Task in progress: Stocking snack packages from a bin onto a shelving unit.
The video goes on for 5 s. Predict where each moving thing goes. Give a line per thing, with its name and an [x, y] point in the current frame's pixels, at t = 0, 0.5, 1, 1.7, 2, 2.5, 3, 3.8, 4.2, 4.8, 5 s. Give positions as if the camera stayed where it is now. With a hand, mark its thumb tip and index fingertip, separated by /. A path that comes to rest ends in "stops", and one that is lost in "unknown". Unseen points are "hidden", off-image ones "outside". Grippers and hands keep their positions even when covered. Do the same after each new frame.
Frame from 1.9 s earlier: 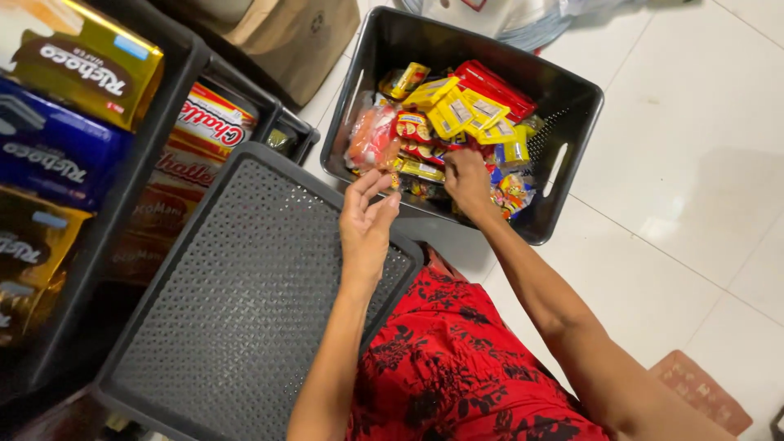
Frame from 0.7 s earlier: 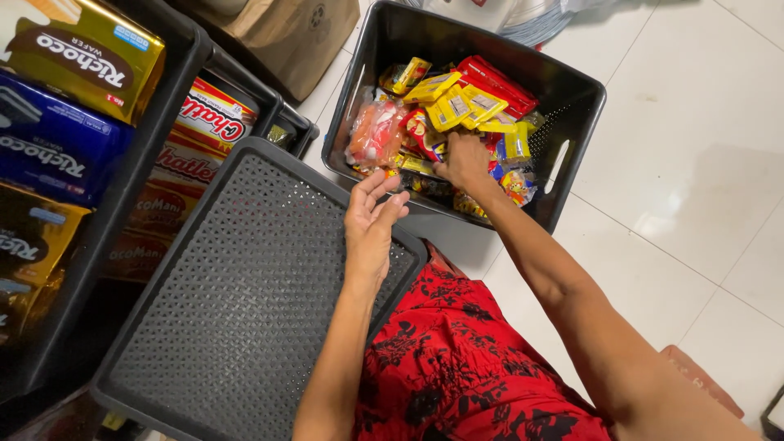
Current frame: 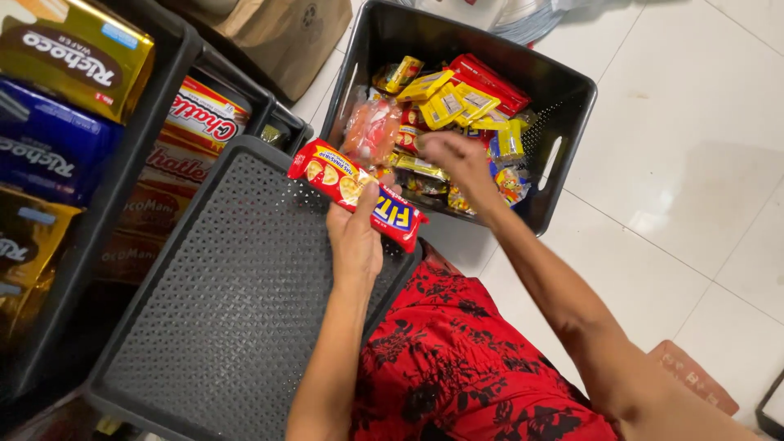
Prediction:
red Fita cracker pack: [359, 194] [368, 202] [363, 210] [366, 213] [337, 222] [288, 255] [237, 304] outside outside outside outside
red Fita cracker pack: hidden hidden [442, 137] [415, 155] [367, 180] [293, 239] [220, 295] hidden hidden hidden hidden
left hand: [371, 185]/[367, 170] [356, 187]/[371, 175] [353, 198]/[365, 183] [356, 205]/[359, 188] [333, 217]/[336, 196] [281, 249]/[282, 223] [253, 285]/[223, 258] outside outside outside outside
right hand: [428, 159]/[421, 145] [452, 155]/[451, 125] [451, 154]/[462, 134] [425, 162]/[419, 154] [390, 186]/[379, 169] [334, 229]/[320, 201] [271, 239]/[270, 235] outside outside outside outside

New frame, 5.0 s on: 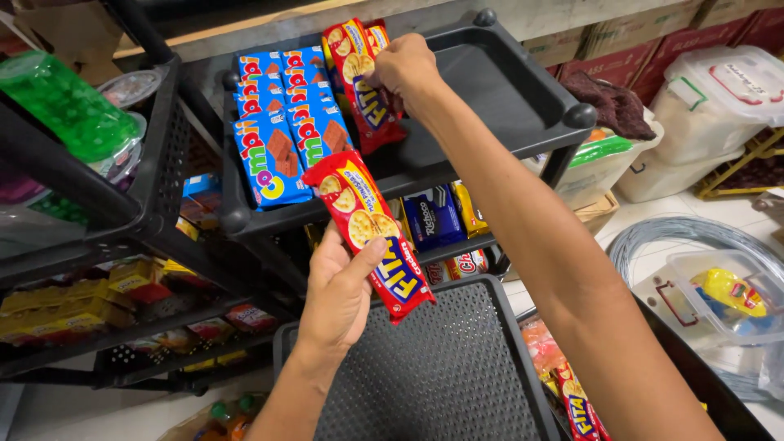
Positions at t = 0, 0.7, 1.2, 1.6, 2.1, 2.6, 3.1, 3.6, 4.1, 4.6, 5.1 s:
red Fita cracker pack: [369, 234] [391, 250] [397, 252] [375, 207] [384, 69] [418, 84] [406, 94] [397, 89] [396, 84] [398, 77] [394, 76]
left hand: [383, 242]/[372, 205] [403, 256]/[396, 218] [407, 256]/[401, 220] [390, 212]/[381, 176] [360, 91]/[343, 66] [379, 134]/[366, 112] [373, 134]/[368, 123] [408, 137]/[374, 120] [405, 127]/[375, 112] [390, 131]/[370, 107] [394, 143]/[367, 91]
right hand: [368, 73]/[376, 71] [381, 81]/[377, 75] [388, 75]/[389, 67] [373, 77]/[376, 92] [391, 43]/[382, 34] [416, 57]/[422, 46] [403, 69]/[413, 64] [402, 70]/[408, 48] [405, 72]/[411, 52] [398, 85]/[406, 54] [415, 125]/[402, 74]

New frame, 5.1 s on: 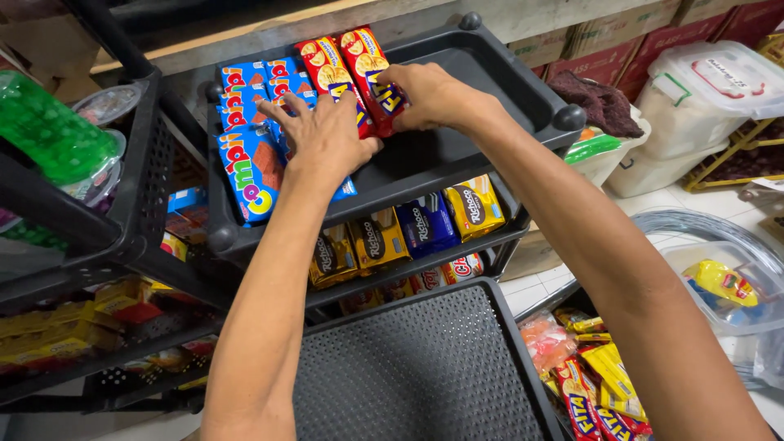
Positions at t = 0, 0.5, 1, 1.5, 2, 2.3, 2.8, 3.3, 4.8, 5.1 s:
red Fita cracker pack: [576, 399] [576, 399] [576, 399] [576, 399] [576, 399] [576, 399] [576, 399] [566, 399] [550, 362] [548, 363]
red Fita cracker pack: [612, 423] [612, 423] [612, 423] [612, 423] [612, 423] [612, 423] [612, 423] [612, 423] [612, 423] [594, 401]
left hand: [376, 149]/[346, 96] [363, 149]/[350, 109] [366, 148]/[355, 105] [388, 161]/[376, 134] [447, 352]/[446, 340] [465, 382]/[467, 371] [540, 399]/[551, 384] [578, 402]/[580, 373] [564, 368]/[561, 350] [560, 369]/[559, 351]
right hand: [396, 130]/[382, 77] [400, 135]/[386, 77] [389, 138]/[379, 95] [398, 145]/[386, 86] [488, 192]/[487, 176] [524, 291]/[520, 281] [624, 364]/[619, 357] [581, 413]/[590, 409] [626, 417]/[626, 413] [586, 429]/[601, 423]

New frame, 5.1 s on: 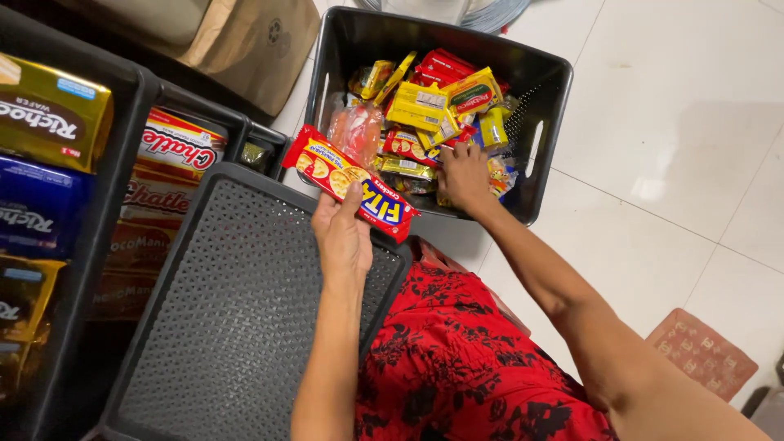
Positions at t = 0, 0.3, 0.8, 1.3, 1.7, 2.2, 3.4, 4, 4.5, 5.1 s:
red Fita cracker pack: [350, 184] [354, 189] [346, 200] [334, 209] [289, 232] [67, 380] outside outside outside hidden
red Fita cracker pack: [423, 152] [423, 149] [417, 158] [372, 149] [327, 178] [130, 265] outside outside hidden hidden
left hand: [356, 185]/[347, 164] [357, 190]/[351, 170] [348, 203]/[341, 181] [337, 213]/[331, 191] [294, 237]/[286, 215] [102, 372]/[73, 324] outside outside outside outside
right hand: [441, 171]/[445, 156] [435, 168]/[439, 146] [434, 177]/[437, 162] [400, 178]/[393, 164] [366, 199]/[347, 172] [198, 268]/[171, 238] outside outside outside outside

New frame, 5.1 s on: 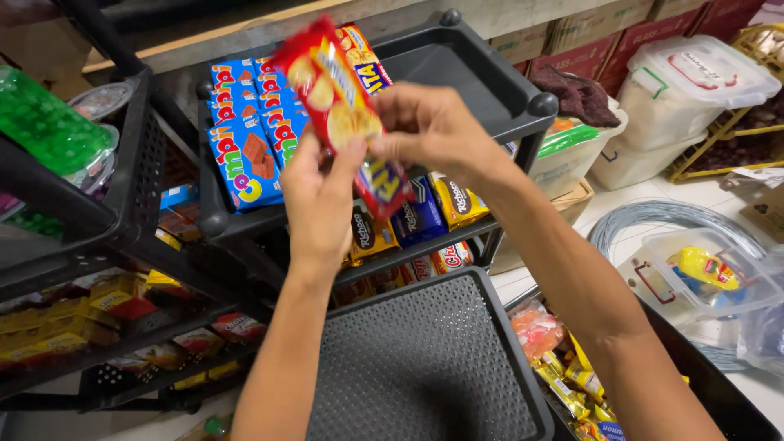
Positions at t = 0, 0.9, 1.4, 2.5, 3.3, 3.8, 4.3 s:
red Fita cracker pack: [344, 120] [383, 82] [378, 95] [378, 99] [376, 93] [381, 123] [381, 123]
left hand: [356, 140]/[350, 115] [357, 144]/[351, 115] [355, 146]/[353, 113] [395, 151]/[370, 100] [387, 153]/[377, 108] [365, 134]/[351, 99] [477, 328]/[483, 316]
right hand: [375, 146]/[363, 116] [392, 76]/[393, 69] [385, 83]/[385, 79] [378, 82]/[376, 77] [383, 81]/[382, 69] [404, 71]/[406, 54] [491, 215]/[480, 205]

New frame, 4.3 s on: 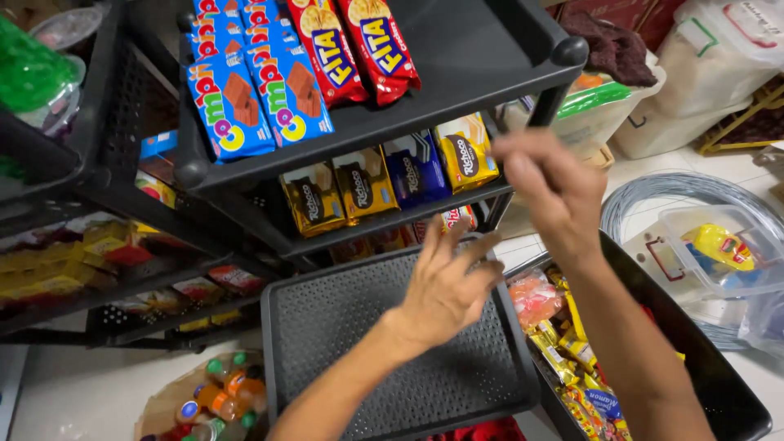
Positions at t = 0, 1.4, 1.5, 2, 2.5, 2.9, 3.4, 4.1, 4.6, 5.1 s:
red Fita cracker pack: hidden [618, 383] [618, 383] [618, 383] [618, 383] [618, 383] [618, 383] [618, 383] [625, 391] [643, 409]
left hand: [487, 281]/[494, 268] [582, 422]/[584, 411] [588, 426]/[592, 417] [596, 434]/[602, 409] [586, 401]/[579, 367] [587, 373]/[574, 349] [565, 359]/[558, 342] [579, 367]/[567, 353] [580, 373]/[570, 360] [582, 384]/[576, 374]
right hand: [512, 160]/[500, 149] [564, 353]/[559, 348] [571, 362]/[560, 354] [549, 369]/[544, 354] [538, 376]/[540, 365] [535, 375]/[541, 360] [623, 413]/[617, 408] [632, 398]/[638, 389] [595, 397]/[622, 385] [635, 417]/[653, 410]

